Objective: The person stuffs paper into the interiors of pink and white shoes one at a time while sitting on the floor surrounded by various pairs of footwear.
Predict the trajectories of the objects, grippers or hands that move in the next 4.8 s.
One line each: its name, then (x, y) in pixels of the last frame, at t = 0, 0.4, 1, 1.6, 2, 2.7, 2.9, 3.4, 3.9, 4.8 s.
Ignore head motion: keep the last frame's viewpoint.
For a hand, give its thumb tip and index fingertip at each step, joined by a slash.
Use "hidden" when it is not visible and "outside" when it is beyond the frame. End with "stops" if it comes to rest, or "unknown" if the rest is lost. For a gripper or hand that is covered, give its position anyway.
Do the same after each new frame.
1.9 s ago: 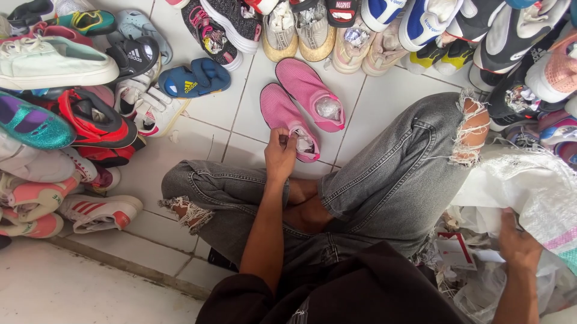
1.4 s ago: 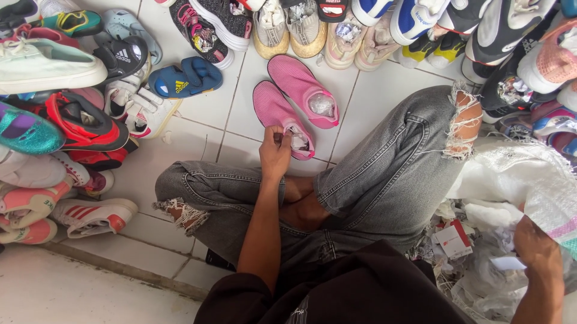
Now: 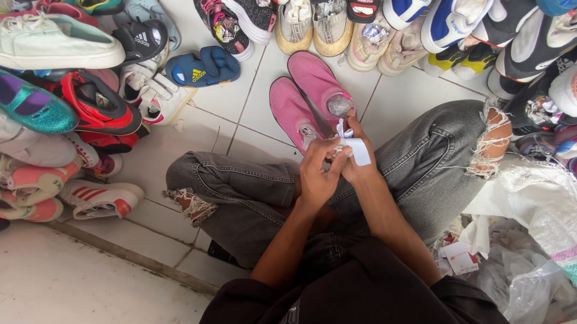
crumpled bluish-white paper: (352, 147) (331, 142) (347, 123) (345, 125) (332, 133) (337, 134) (336, 137) (347, 131) (349, 130) (321, 146)
left hand: (348, 148)/(338, 136) (329, 144)/(324, 134) (333, 145)/(335, 134) (333, 150)/(338, 142) (334, 153)/(332, 158) (327, 147)/(328, 140) (327, 146)/(322, 132) (329, 150)/(326, 134) (335, 152)/(334, 146) (331, 158)/(320, 123)
right hand: (350, 109)/(343, 127) (329, 125)/(320, 126) (336, 119)/(338, 114) (340, 121)/(337, 113) (328, 121)/(323, 131) (331, 114)/(322, 131) (331, 114)/(327, 135) (340, 110)/(334, 132) (341, 109)/(335, 134) (324, 129)/(326, 100)

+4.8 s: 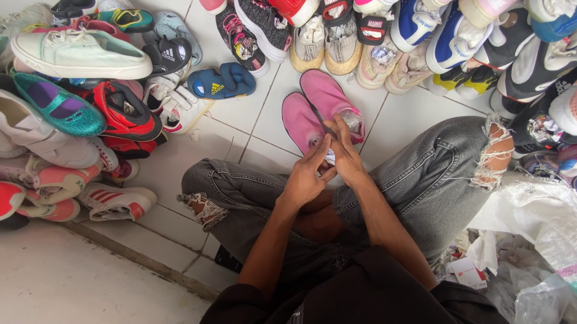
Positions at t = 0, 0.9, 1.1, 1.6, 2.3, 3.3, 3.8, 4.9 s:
crumpled bluish-white paper: (330, 157) (327, 158) (313, 148) (319, 154) (323, 153) (324, 154) (318, 156) (313, 153)
left hand: (339, 168)/(330, 135) (328, 164)/(326, 147) (314, 154)/(308, 140) (320, 160)/(321, 145) (322, 156)/(326, 147) (316, 159)/(321, 154) (309, 158)/(307, 152) (304, 148)/(301, 143)
right hand: (333, 141)/(336, 115) (347, 126)/(318, 127) (338, 133)/(329, 135) (332, 153)/(336, 151) (329, 156)/(331, 154) (328, 160)/(337, 147) (323, 156)/(332, 148) (316, 153)/(326, 149)

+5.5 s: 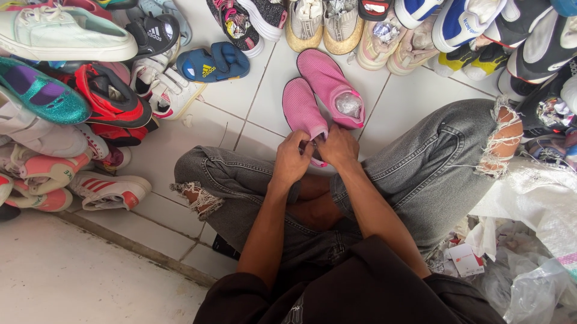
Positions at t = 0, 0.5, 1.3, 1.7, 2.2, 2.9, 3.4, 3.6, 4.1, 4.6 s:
pink slip-on shoe: (304, 117) (300, 117) (302, 116) (300, 116) (300, 114) (300, 109) (300, 111) (299, 110) (292, 109) (297, 107)
left hand: (311, 144)/(309, 141) (306, 141)/(296, 127) (310, 146)/(291, 117) (301, 135)/(293, 130) (304, 143)/(293, 133) (305, 142)/(304, 144) (301, 155)/(305, 145) (310, 154)/(312, 137) (314, 157)/(309, 143) (315, 156)/(311, 134)
right hand: (316, 139)/(330, 137) (308, 143)/(321, 145) (316, 142)/(325, 141) (315, 144)/(323, 140) (313, 137)/(321, 138) (310, 134)/(316, 129) (309, 134)/(313, 133) (309, 133)/(313, 130) (306, 136)/(309, 137) (311, 130)/(316, 131)

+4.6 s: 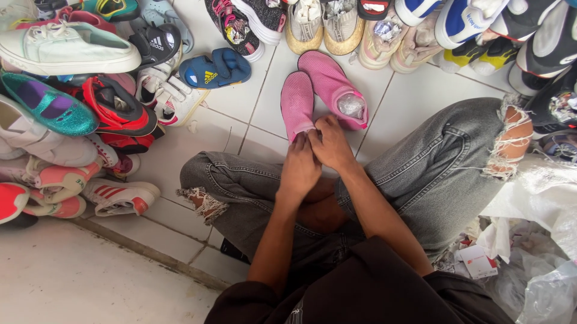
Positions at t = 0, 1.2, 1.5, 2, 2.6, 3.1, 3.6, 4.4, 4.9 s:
small white paper scrap: (192, 127) hidden hidden hidden hidden (283, 137) (301, 133) hidden hidden
left hand: (316, 157)/(313, 135) (204, 126)/(201, 126) (208, 113)/(205, 110) (224, 110)/(226, 109) (230, 118)/(231, 118) (283, 138)/(283, 133) (262, 134)/(266, 131) (281, 131)/(281, 131) (277, 135)/(278, 136)
right hand: (312, 131)/(318, 132) (308, 131)/(317, 127) (307, 131)/(316, 129) (308, 132)/(316, 129) (308, 131)/(317, 128) (309, 131)/(315, 128) (309, 129)/(315, 128) (518, 246)/(539, 245) (489, 216)/(523, 202)

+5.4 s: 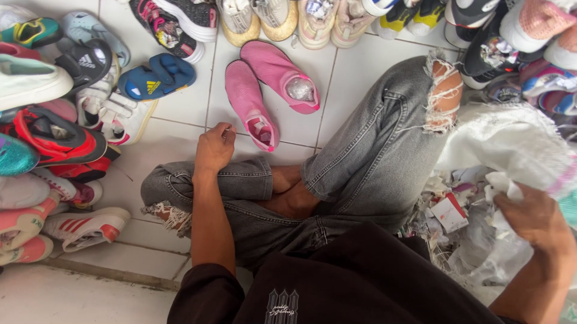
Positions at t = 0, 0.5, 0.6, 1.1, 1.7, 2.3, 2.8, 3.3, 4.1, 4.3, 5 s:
crumpled white paper wad: (501, 191) (427, 139) (373, 115) (286, 110) (266, 118) (261, 129) (279, 115) (265, 118) (232, 125) (249, 127) (256, 131)
left hand: (232, 131)/(232, 131) (232, 123)/(237, 120) (241, 127)/(246, 121) (290, 146)/(272, 121) (267, 136)/(264, 126) (257, 136)/(253, 125) (281, 137)/(274, 122) (275, 133)/(261, 116) (241, 139)/(235, 130) (254, 138)/(247, 126) (258, 138)/(251, 123)
right hand: (498, 197)/(493, 208) (439, 138)/(411, 126) (364, 111)/(356, 101) (284, 110)/(288, 111) (260, 121)/(262, 115) (262, 124)/(262, 120) (283, 106)/(282, 101) (269, 108)/(261, 110) (262, 128)/(269, 114) (267, 127)/(267, 121) (262, 130)/(266, 126)

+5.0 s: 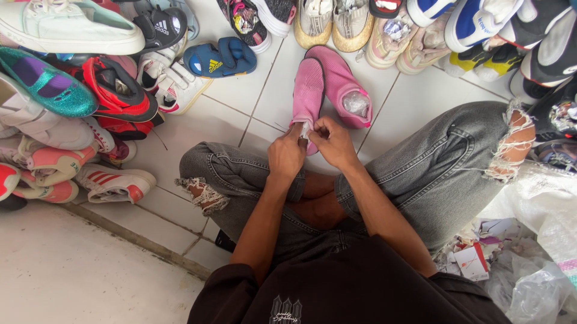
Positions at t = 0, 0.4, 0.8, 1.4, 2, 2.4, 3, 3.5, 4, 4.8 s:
pink slip-on shoe: (307, 102) (300, 104) (300, 102) (300, 105) (304, 105) (311, 108) stops
crumpled white paper wad: (305, 131) (308, 129) (310, 126) (307, 132) (324, 135) stops
left hand: (304, 139)/(301, 122) (289, 131)/(289, 122) (311, 133)/(309, 130) (301, 122)/(290, 120) (303, 125)/(294, 127) (306, 128)/(301, 125) (314, 131)/(308, 130) stops
right hand: (312, 132)/(316, 129) (323, 124)/(329, 122) (320, 124)/(325, 123) (316, 130)/(321, 127) (452, 231)/(440, 237) (518, 242)/(539, 251) (484, 238)/(519, 251) (485, 236)/(493, 243) (532, 235)/(561, 245) (506, 238)/(522, 236)

